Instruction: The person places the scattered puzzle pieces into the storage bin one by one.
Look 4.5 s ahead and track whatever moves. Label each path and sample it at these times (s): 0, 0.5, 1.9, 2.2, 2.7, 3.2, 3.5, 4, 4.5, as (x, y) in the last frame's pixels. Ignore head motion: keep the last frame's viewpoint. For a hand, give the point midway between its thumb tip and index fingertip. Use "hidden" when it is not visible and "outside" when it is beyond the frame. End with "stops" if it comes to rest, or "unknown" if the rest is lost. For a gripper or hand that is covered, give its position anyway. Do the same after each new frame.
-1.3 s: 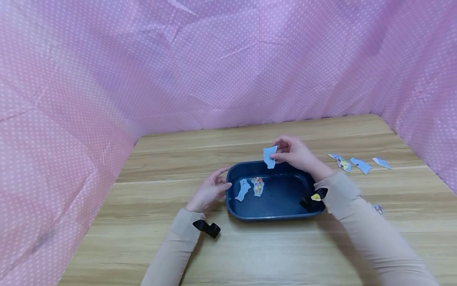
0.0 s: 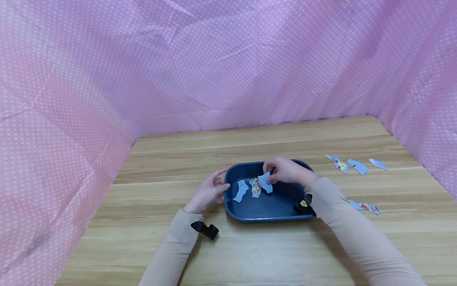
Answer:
right hand: (266, 180) (267, 182) (267, 184) (267, 181) (266, 170) (285, 149) (312, 142) (360, 157) (372, 180)

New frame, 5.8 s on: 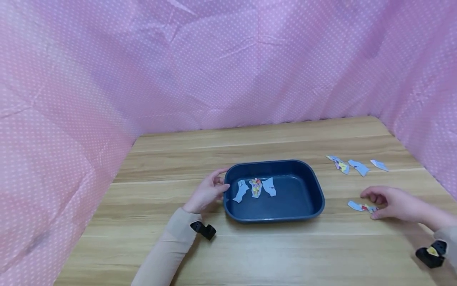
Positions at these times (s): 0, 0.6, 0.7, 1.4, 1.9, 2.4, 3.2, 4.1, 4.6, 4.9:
blue and red patterned puzzle piece: (363, 207) (364, 207) (364, 207) (364, 204) (359, 195) (347, 181) (335, 176) (309, 156) (290, 150) (284, 147)
right hand: (368, 210) (369, 210) (369, 210) (372, 212) (365, 199) (351, 183) (332, 170) (308, 148) (289, 142) (283, 140)

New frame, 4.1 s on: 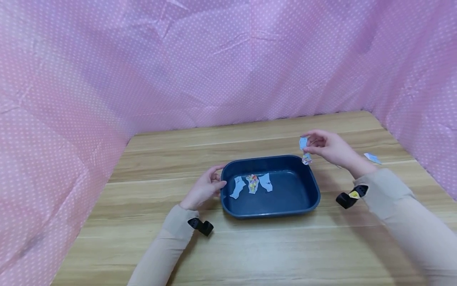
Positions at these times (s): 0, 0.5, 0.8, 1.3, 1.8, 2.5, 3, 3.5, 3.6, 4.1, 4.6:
blue and red patterned puzzle piece: (305, 150) (286, 145) (281, 143) (270, 150) (271, 172) (278, 179) (279, 178) (281, 182) stops
right hand: (303, 143) (284, 137) (279, 136) (267, 143) (263, 167) (271, 176) (272, 175) (276, 179) (276, 180) (276, 181) (275, 172)

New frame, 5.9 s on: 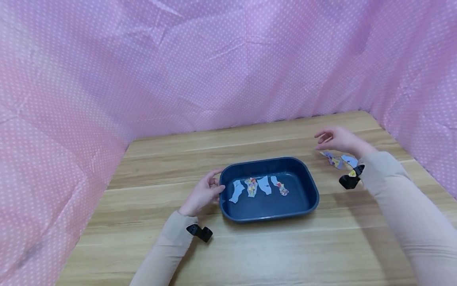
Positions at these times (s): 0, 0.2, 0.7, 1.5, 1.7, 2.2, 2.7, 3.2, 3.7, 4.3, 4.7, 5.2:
yellow and purple patterned puzzle piece: (333, 160) (333, 160) (331, 159) (331, 158) (332, 158) (331, 159) (322, 158) (319, 154) (299, 150) (267, 154) (246, 165) (246, 178)
right hand: (316, 142) (324, 146) (330, 155) (327, 155) (328, 154) (329, 153) (320, 152) (317, 147) (295, 142) (264, 145) (244, 154) (240, 168)

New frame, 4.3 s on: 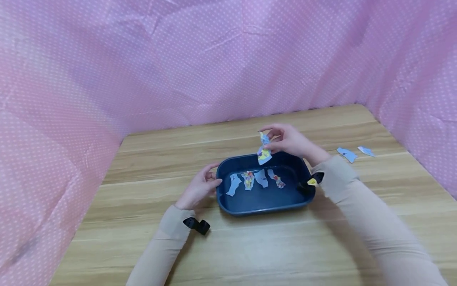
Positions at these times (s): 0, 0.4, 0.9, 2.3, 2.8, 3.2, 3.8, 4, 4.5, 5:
yellow and purple patterned puzzle piece: (264, 149) (243, 160) (243, 173) (246, 193) (243, 197) (242, 198) (246, 199) stops
right hand: (261, 139) (241, 149) (237, 163) (240, 182) (235, 187) (233, 189) (235, 192) (237, 193) (238, 195) (234, 194)

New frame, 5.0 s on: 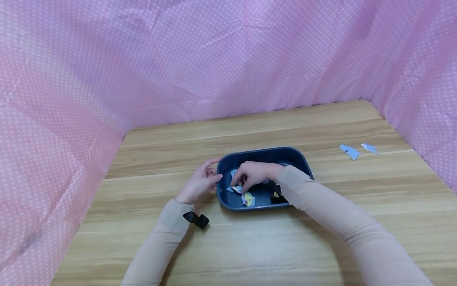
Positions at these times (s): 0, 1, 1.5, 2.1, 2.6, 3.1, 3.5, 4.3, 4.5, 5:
right hand: (233, 191) (234, 197) (231, 186) (239, 156) (276, 138) (322, 128) (346, 135) (351, 149) (349, 151) (347, 152)

